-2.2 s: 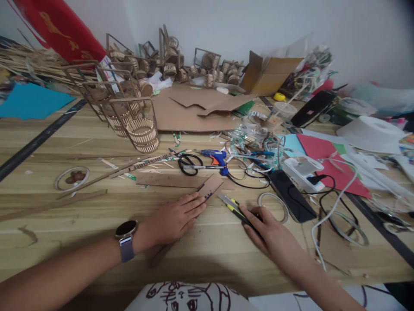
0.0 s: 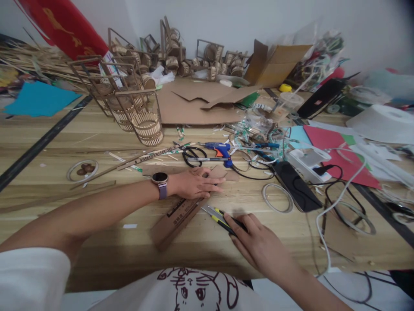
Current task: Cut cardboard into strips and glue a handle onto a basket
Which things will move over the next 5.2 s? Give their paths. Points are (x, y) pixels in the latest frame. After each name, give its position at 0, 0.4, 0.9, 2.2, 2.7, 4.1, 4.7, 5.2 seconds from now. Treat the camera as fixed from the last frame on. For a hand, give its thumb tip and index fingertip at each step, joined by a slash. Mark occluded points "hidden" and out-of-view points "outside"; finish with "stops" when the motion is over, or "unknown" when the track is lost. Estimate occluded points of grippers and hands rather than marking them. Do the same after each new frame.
yellow and black utility knife: (224, 224) (223, 223) (225, 223) (223, 226) (222, 225) (223, 231) (217, 221) (220, 216)
printed cardboard piece: (188, 206) (187, 206) (187, 206) (185, 205) (185, 204) (180, 199) (183, 199) (196, 190)
left hand: (209, 196)/(221, 192) (210, 196)/(221, 193) (210, 196)/(217, 193) (207, 197)/(214, 193) (207, 197)/(215, 195) (207, 191)/(214, 190) (211, 189)/(211, 191) (225, 176)/(230, 172)
right hand: (233, 234)/(224, 215) (232, 233)/(223, 214) (234, 231)/(223, 214) (235, 234)/(223, 218) (232, 234)/(222, 217) (234, 245)/(224, 224) (223, 230)/(215, 211) (226, 223)/(216, 208)

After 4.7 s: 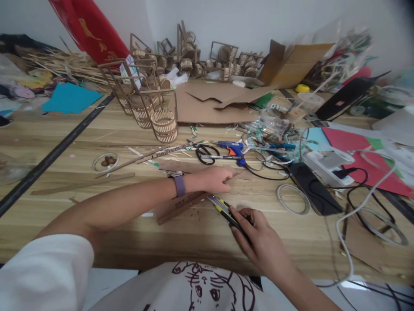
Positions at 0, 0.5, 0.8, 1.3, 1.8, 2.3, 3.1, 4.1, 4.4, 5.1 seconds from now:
yellow and black utility knife: (230, 217) (233, 212) (232, 211) (227, 219) (221, 221) (214, 230) (209, 227) (225, 233) (223, 230) (233, 228)
printed cardboard piece: (197, 194) (208, 187) (207, 187) (207, 187) (207, 187) (207, 187) (207, 187) (203, 188) (204, 186) (202, 185)
thin cardboard strip: hidden hidden hidden hidden hidden hidden hidden (209, 194) (211, 190) (237, 174)
left hand: (224, 186)/(224, 187) (239, 174)/(243, 170) (232, 187)/(238, 181) (230, 186)/(235, 182) (229, 184)/(235, 182) (228, 184)/(235, 182) (228, 183)/(235, 182) (195, 203)/(193, 197) (192, 191)/(193, 194) (215, 200)/(216, 202)
right hand: (236, 227)/(228, 207) (238, 219)/(229, 205) (239, 219)/(229, 205) (235, 227)/(224, 211) (232, 232)/(220, 216) (227, 238)/(211, 222) (223, 236)/(203, 223) (238, 240)/(224, 225) (227, 218)/(219, 211) (225, 187)/(227, 199)

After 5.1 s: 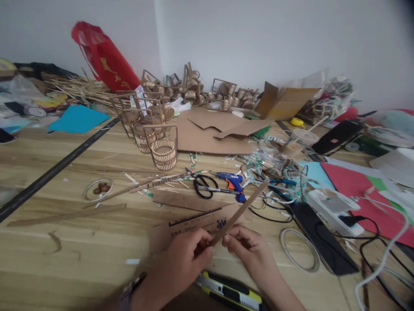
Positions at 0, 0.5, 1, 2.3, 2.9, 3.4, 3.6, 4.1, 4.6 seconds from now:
thin cardboard strip: (235, 217) (228, 220) (213, 212) (233, 202) (233, 208) (193, 196) (190, 195) (195, 191) (223, 192)
left hand: (210, 248)/(212, 250) (216, 239)/(210, 254) (208, 227)/(207, 238) (213, 247)/(214, 249) (218, 246)/(214, 264) (208, 230)/(204, 237) (209, 230)/(203, 236) (207, 233)/(200, 237) (207, 233)/(203, 238)
right hand: (222, 235)/(224, 247) (232, 228)/(233, 242) (276, 216)/(279, 232) (216, 226)/(213, 228) (223, 222)/(213, 216) (214, 237)/(208, 242) (213, 240)/(205, 243) (211, 242)/(205, 250) (210, 239)/(208, 251)

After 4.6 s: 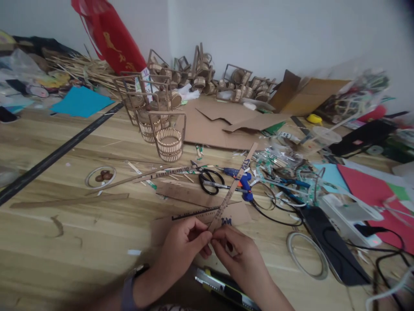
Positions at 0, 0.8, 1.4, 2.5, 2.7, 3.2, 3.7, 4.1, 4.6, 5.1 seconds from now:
thin cardboard strip: (232, 190) (226, 187) (231, 186) (196, 192) (191, 183) (191, 176) (197, 177) (199, 176) (200, 178) (201, 180)
left hand: (212, 233)/(207, 236) (215, 238)/(213, 234) (222, 243)/(212, 243) (214, 234)/(207, 235) (214, 234)/(206, 235) (214, 234)/(206, 236) (214, 237)/(207, 240) stops
right hand: (215, 238)/(212, 250) (216, 235)/(213, 244) (217, 228)/(221, 241) (218, 237)/(211, 244) (219, 238)/(212, 246) (218, 238)/(212, 247) (217, 238)/(212, 249) (216, 238)/(212, 249) (214, 239)/(212, 250) (217, 240)/(215, 252)

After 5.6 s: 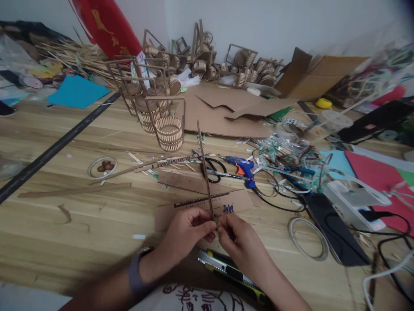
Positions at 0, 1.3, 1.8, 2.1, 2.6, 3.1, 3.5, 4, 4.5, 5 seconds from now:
thin cardboard strip: (206, 174) (204, 165) (205, 168) (215, 182) (230, 183) (245, 182) (228, 189) (223, 190) stops
left hand: (219, 223)/(212, 226) (216, 224)/(210, 225) (215, 223)/(210, 224) (216, 223)/(216, 228) (210, 226)/(215, 233) (207, 223)/(213, 232) (211, 225)/(211, 240) (216, 227)/(212, 239) stops
right hand: (220, 228)/(220, 237) (218, 225)/(213, 236) (219, 226)/(218, 237) (219, 228)/(220, 238) (222, 227)/(223, 237) (221, 223)/(218, 229) (222, 225)/(216, 226) (223, 223)/(218, 227) (222, 228)/(214, 229) (224, 224)/(219, 229)

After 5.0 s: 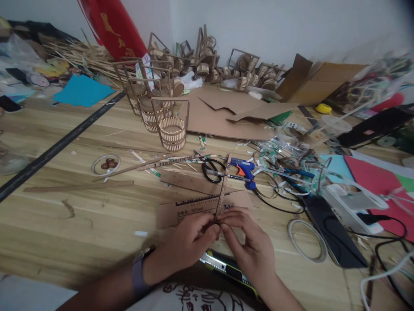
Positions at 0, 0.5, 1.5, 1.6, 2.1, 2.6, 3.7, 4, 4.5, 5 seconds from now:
thin cardboard strip: (222, 190) (225, 190) (225, 192) (222, 192) (224, 192) (224, 193) (231, 190) (227, 193) (231, 190) (227, 194)
left hand: (218, 224)/(211, 238) (220, 224)/(218, 242) (222, 228)/(220, 243) (223, 227)/(219, 242) (223, 222)/(216, 240) (225, 225)/(220, 239) (224, 224)/(220, 238) (223, 224)/(218, 242) (225, 225)/(220, 240) (223, 226)/(221, 245)

